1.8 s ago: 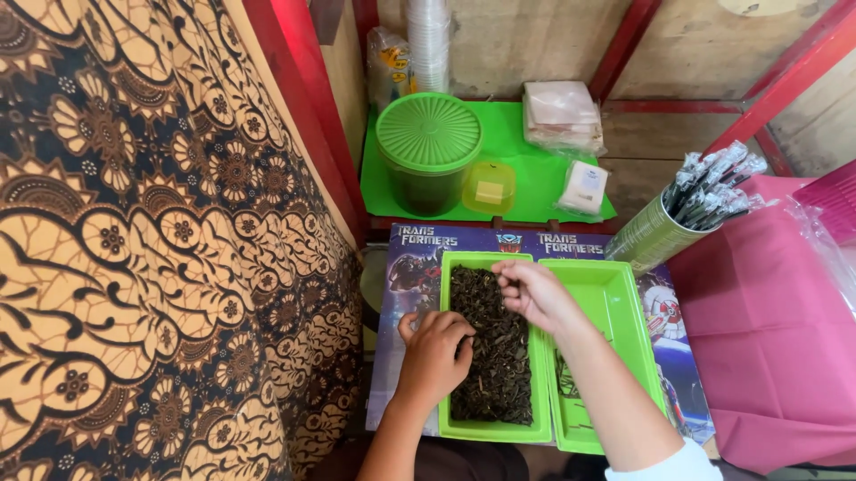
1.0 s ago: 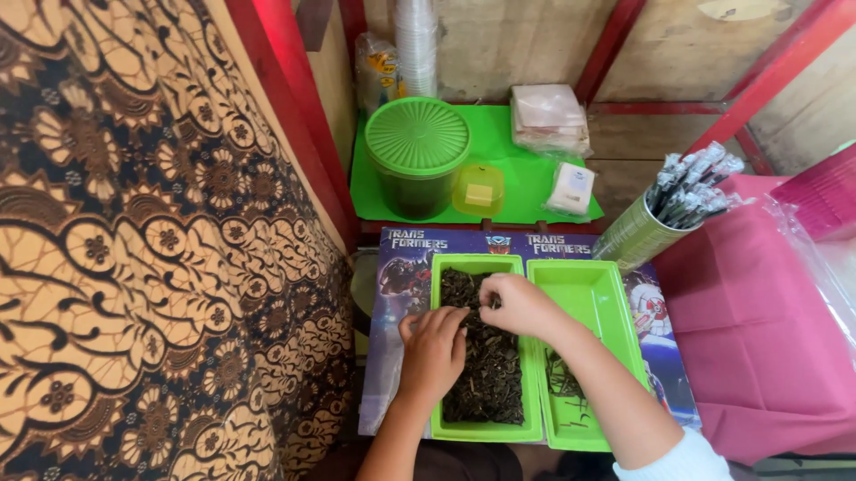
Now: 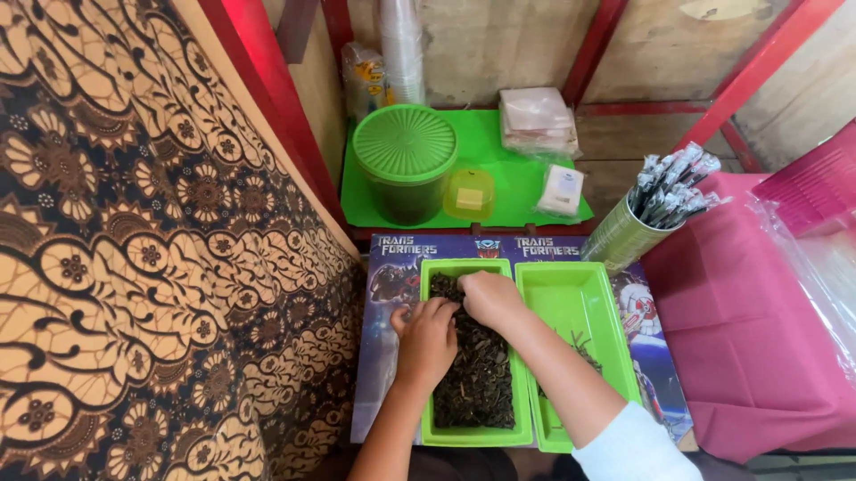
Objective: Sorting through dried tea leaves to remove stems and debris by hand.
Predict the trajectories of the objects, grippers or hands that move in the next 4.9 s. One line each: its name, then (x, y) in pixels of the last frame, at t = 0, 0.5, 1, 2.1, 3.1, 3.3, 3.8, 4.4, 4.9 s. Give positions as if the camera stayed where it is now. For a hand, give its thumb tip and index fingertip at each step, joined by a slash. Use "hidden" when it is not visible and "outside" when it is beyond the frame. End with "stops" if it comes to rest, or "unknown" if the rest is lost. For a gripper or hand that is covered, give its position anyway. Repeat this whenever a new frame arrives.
left hand: (448, 320)/(457, 309) (445, 329)/(453, 316) (437, 334)/(451, 317) (443, 349)/(449, 346) stops
right hand: (469, 300)/(468, 297) (476, 333)/(477, 327) (462, 305)/(459, 301) (487, 326)/(484, 320) (478, 343)/(474, 343) (468, 326)/(465, 325) (472, 337)/(466, 336) (487, 350)/(478, 345) (464, 357)/(465, 354)

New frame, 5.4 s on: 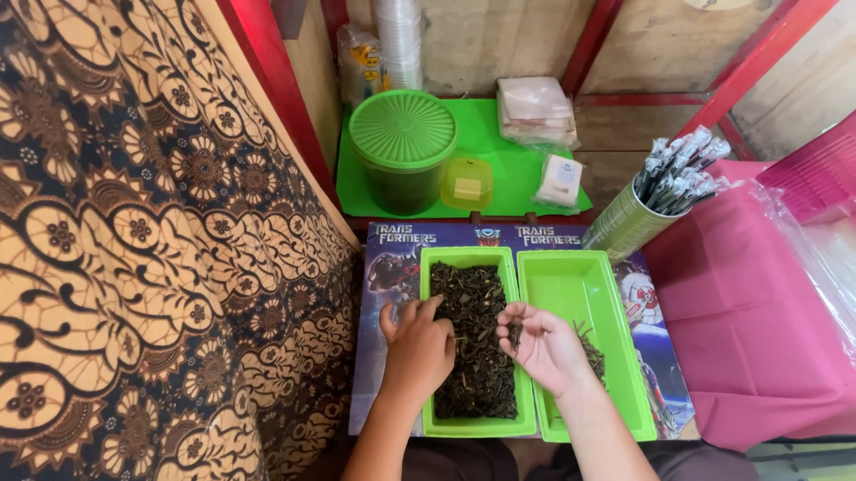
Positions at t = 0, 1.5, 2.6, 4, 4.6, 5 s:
small bunch of tea stems: (515, 333) (498, 350) (562, 345) hidden hidden hidden
left hand: (447, 342)/(450, 349) (464, 349)/(465, 355) (478, 340)/(479, 329) (444, 340)/(459, 326) stops
right hand: (520, 324)/(510, 312) (491, 356)/(492, 358) (559, 344)/(546, 342) (480, 351)/(465, 337) (502, 388)/(500, 393) (495, 380)/(491, 382)

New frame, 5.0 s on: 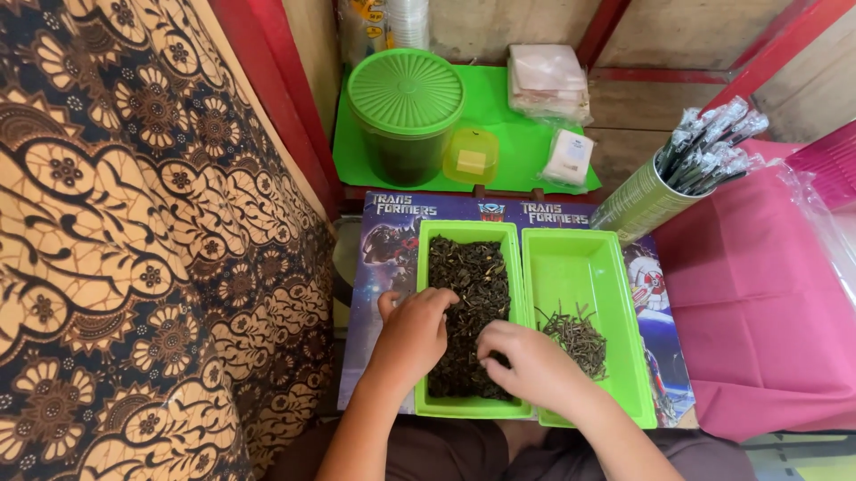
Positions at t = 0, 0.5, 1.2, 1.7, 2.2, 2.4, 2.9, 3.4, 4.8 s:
left hand: (437, 319)/(458, 305) (433, 318)/(454, 306) (452, 354)/(460, 347) (454, 347)/(450, 354) (451, 332)/(455, 342) (457, 328)/(456, 339) (463, 344)/(460, 345) (454, 332)/(454, 337) (453, 313)/(451, 325)
right hand: (488, 362)/(484, 363) (469, 340)/(465, 339) (499, 331)/(490, 327) (479, 339)/(469, 333) (496, 333)/(473, 320) (471, 337)/(464, 334) (498, 333)/(492, 346) (480, 346)/(477, 340) (461, 314)/(452, 310)

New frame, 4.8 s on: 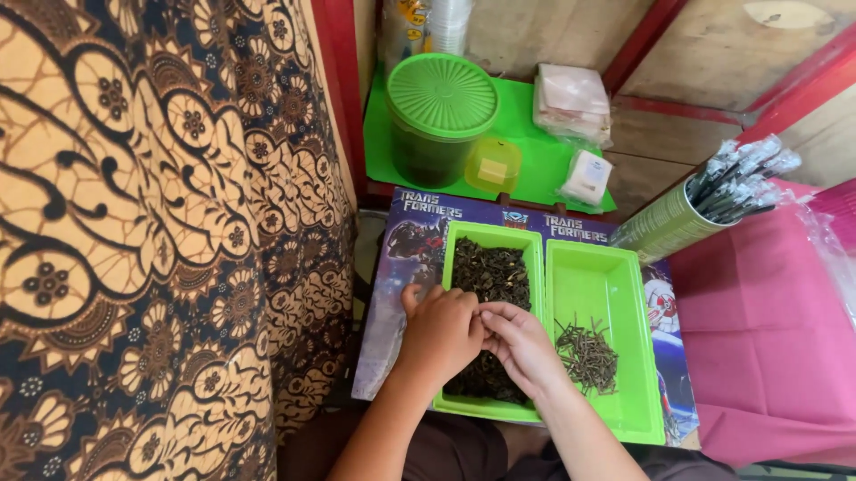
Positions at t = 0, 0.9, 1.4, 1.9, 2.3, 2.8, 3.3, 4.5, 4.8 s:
left hand: (478, 313)/(474, 325) (472, 321)/(462, 324) (466, 321)/(474, 319) (456, 318)/(468, 301) (452, 311)/(470, 285) (452, 308)/(466, 278) (453, 311)/(468, 287) (455, 320)/(465, 320) (464, 306)/(477, 297)
right hand: (483, 316)/(473, 311) (605, 344)/(576, 323) (517, 367)/(494, 335) (498, 328)/(470, 304) (488, 282)/(481, 272) (490, 350)/(474, 316) (495, 347)/(482, 329) (489, 329)/(483, 328) (490, 356)/(484, 353)

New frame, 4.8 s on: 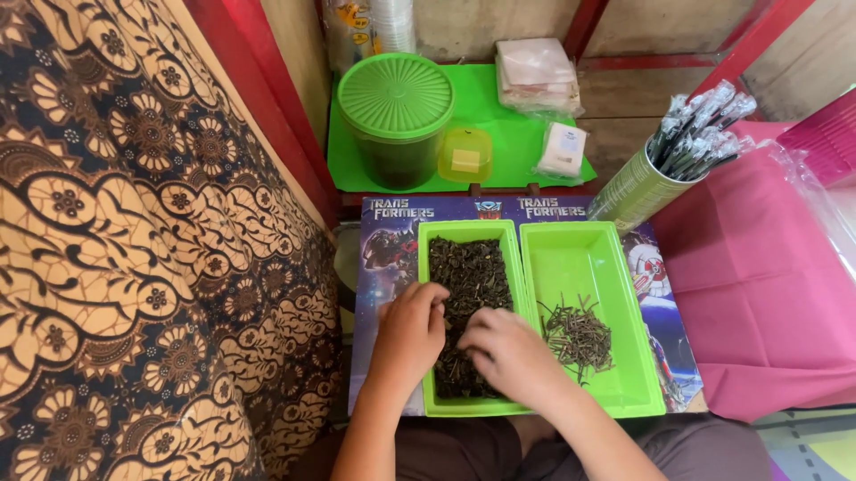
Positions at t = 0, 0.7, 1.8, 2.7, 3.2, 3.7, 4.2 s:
thin dried tea stem: hidden (477, 306) (466, 294) (468, 285) hidden hidden hidden
left hand: (436, 308)/(449, 297) (472, 308)/(478, 302) (460, 298)/(463, 296) (440, 284)/(450, 272) (433, 284)/(448, 274) (447, 287)/(462, 283) (439, 285)/(456, 279)
right hand: (472, 353)/(467, 350) (487, 313)/(478, 306) (495, 336)/(493, 324) (479, 291)/(472, 282) (491, 275)/(477, 270) (482, 302)/(473, 295) (491, 349)/(476, 328)

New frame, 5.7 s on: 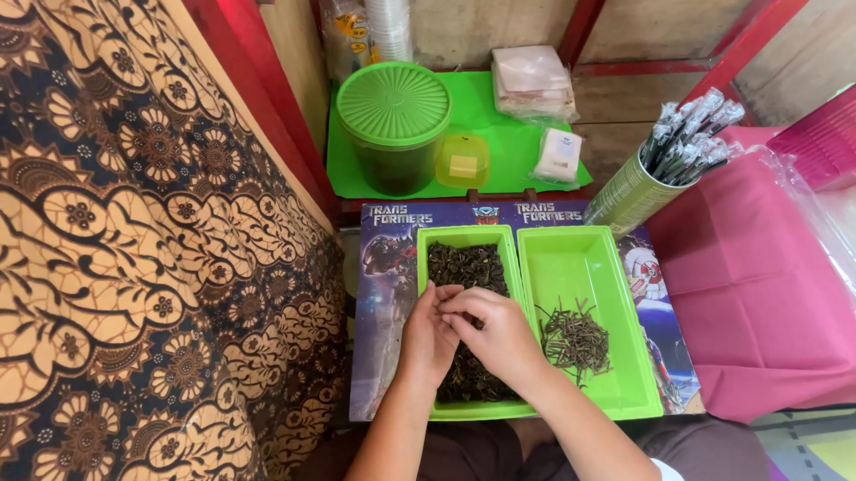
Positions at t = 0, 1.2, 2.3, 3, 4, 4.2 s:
left hand: (433, 282)/(459, 288) (399, 281)/(413, 295) (406, 282)/(422, 296) (413, 283)/(427, 297) (422, 275)/(432, 317) (441, 279)/(439, 324)
right hand: (451, 317)/(442, 312) (471, 307)/(461, 296) (491, 368)/(478, 365) (493, 347)/(471, 332) (490, 359)/(477, 355) (489, 391)/(466, 374)

